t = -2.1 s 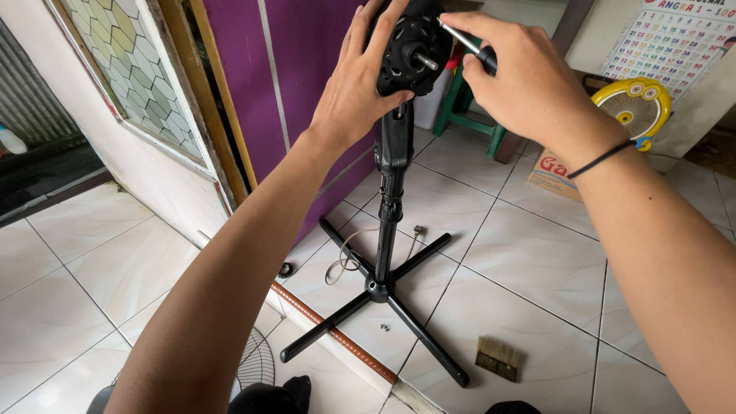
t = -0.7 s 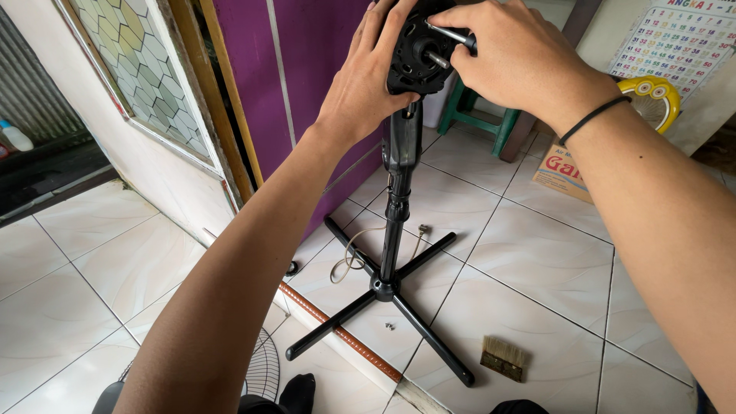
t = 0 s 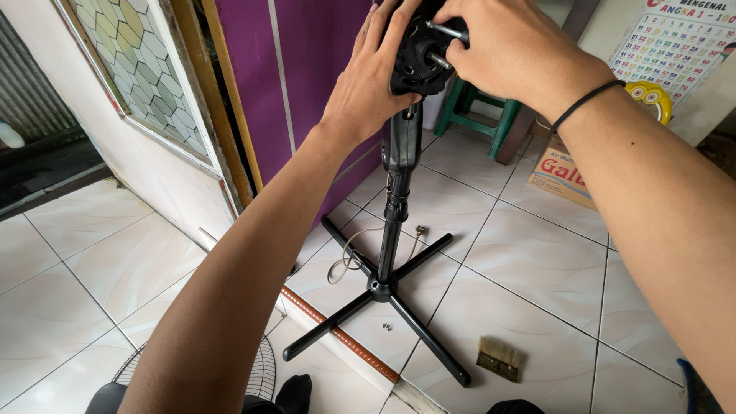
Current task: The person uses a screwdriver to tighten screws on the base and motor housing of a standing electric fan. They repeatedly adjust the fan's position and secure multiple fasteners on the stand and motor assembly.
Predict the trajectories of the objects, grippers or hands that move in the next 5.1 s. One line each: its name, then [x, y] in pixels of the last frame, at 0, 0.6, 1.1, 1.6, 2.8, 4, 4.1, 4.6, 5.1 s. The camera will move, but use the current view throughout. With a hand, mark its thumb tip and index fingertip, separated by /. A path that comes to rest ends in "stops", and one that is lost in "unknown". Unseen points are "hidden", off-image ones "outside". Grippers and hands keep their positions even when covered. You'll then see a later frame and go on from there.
black-handled screwdriver: [457, 34] [471, 30] [463, 25] [466, 29] [460, 24] [461, 27] [462, 27] [462, 21] [464, 18]
small silver screw: [429, 23] [426, 21] [427, 19] [423, 21] [414, 13] [416, 9] stops
left hand: [415, 102]/outside [414, 99]/outside [413, 101]/outside [409, 101]/outside [405, 98]/[363, 22] [409, 111]/[388, 40] [414, 108]/[400, 42] [414, 102]/[402, 47] [412, 104]/[389, 43]
right hand: [456, 50]/[445, 18] [458, 37]/[471, 8] [469, 40]/[475, 26] [472, 43]/[482, 20] [460, 38]/[474, 14] [471, 42]/[480, 20] [472, 37]/[483, 23] [469, 30]/[480, 17] [472, 31]/[489, 14]

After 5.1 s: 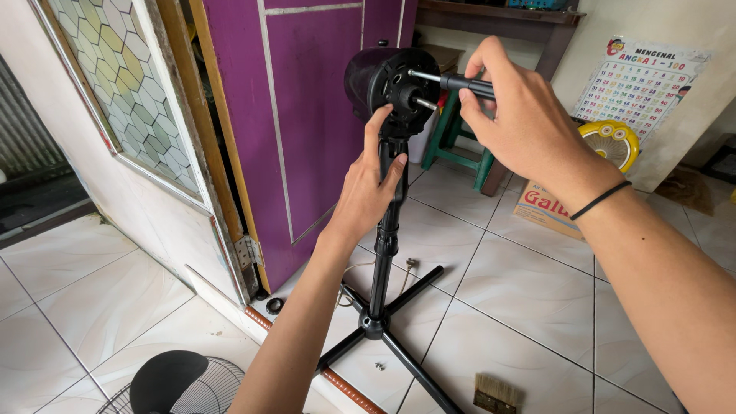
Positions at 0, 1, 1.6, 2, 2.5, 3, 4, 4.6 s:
left hand: [405, 156]/[381, 100] [403, 139]/[381, 57] [402, 139]/[379, 60] [403, 139]/[382, 58] [405, 139]/[385, 56] [403, 139]/[385, 58] [404, 140]/[393, 53] [404, 139]/[392, 53]
right hand: [461, 94]/[477, 79] [458, 95]/[469, 94] [458, 102]/[460, 88] [459, 102]/[472, 82] [455, 84]/[468, 74] [456, 90]/[462, 74] [458, 80]/[471, 81] [459, 92]/[474, 91]

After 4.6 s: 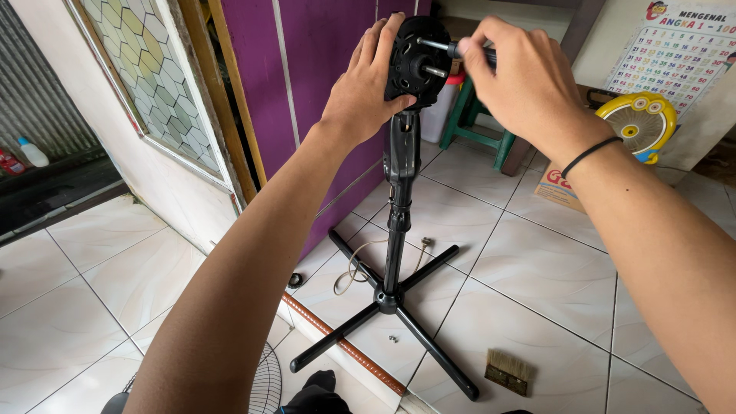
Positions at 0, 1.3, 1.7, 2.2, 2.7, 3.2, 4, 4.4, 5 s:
right hand: [464, 51]/[479, 50] [464, 38]/[479, 57] [466, 49]/[488, 47] [474, 64]/[492, 50] [469, 61]/[488, 35] [468, 46]/[483, 44] [458, 45]/[461, 34] [453, 58]/[457, 45] [459, 55]/[471, 37]

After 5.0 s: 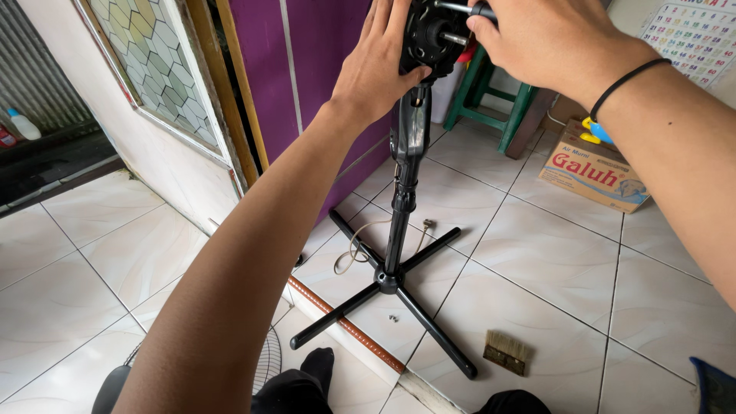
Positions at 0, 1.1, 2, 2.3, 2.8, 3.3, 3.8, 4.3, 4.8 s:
black-handled screwdriver: [475, 10] [488, 173] [446, 241] [429, 262] [430, 294] stops
left hand: [425, 72]/outside [383, 179]/[361, 132] [389, 228]/[387, 211] [385, 259]/[385, 251] [383, 317]/[382, 310] [386, 331]/[388, 323] [384, 329]/[390, 321] [383, 324]/[394, 313] [383, 324]/[385, 317]
right hand: [471, 27]/[485, 7] [490, 189]/[499, 172] [443, 252]/[451, 240] [425, 270]/[431, 259] [424, 297]/[431, 291] [428, 300]/[432, 295] stops

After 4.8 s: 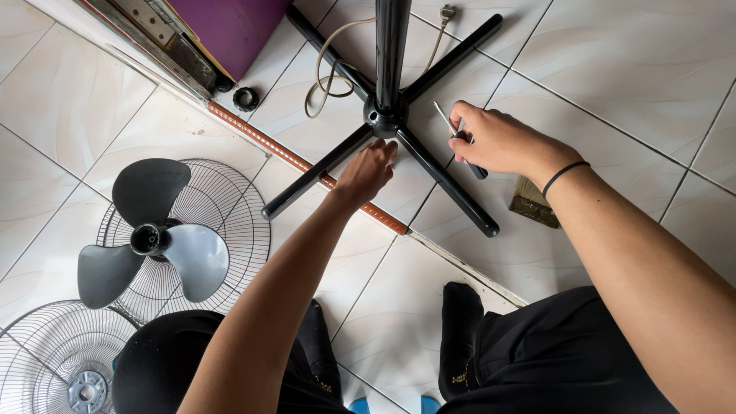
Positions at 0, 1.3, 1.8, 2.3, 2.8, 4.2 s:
black-handled screwdriver: [460, 137] [462, 138] [459, 136] [446, 100] [423, 95] [423, 102]
small silver screw: hidden hidden [392, 143] [405, 70] [387, 38] [384, 56]
left hand: [389, 166]/[391, 157] [388, 163]/[390, 146] [394, 162]/[392, 152] [398, 60]/[400, 62] [373, 34]/[382, 31] [378, 42]/[383, 44]
right hand: [452, 144]/[459, 135] [456, 146]/[462, 137] [452, 143]/[457, 133] [435, 106]/[444, 93] [415, 119]/[395, 35] [411, 120]/[390, 52]

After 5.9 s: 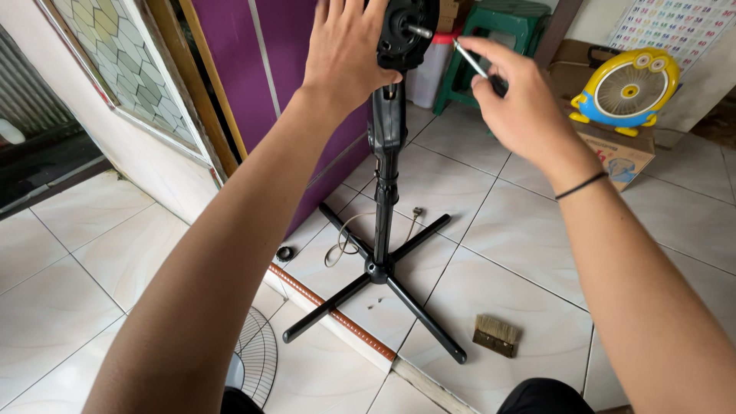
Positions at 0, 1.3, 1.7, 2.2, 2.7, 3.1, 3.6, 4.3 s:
black-handled screwdriver: [488, 76] [447, 40] [456, 25] [461, 33] [463, 21] [459, 21] [459, 26] [454, 31]
small silver screw: [454, 40] [421, 24] [420, 14] stops
right hand: [475, 83]/[462, 42] [446, 50]/[426, 20] [445, 44]/outside [457, 37]/[482, 17] [470, 20]/[486, 12] [463, 34]/[477, 15] [460, 40]/[481, 15] [463, 34]/[471, 38]

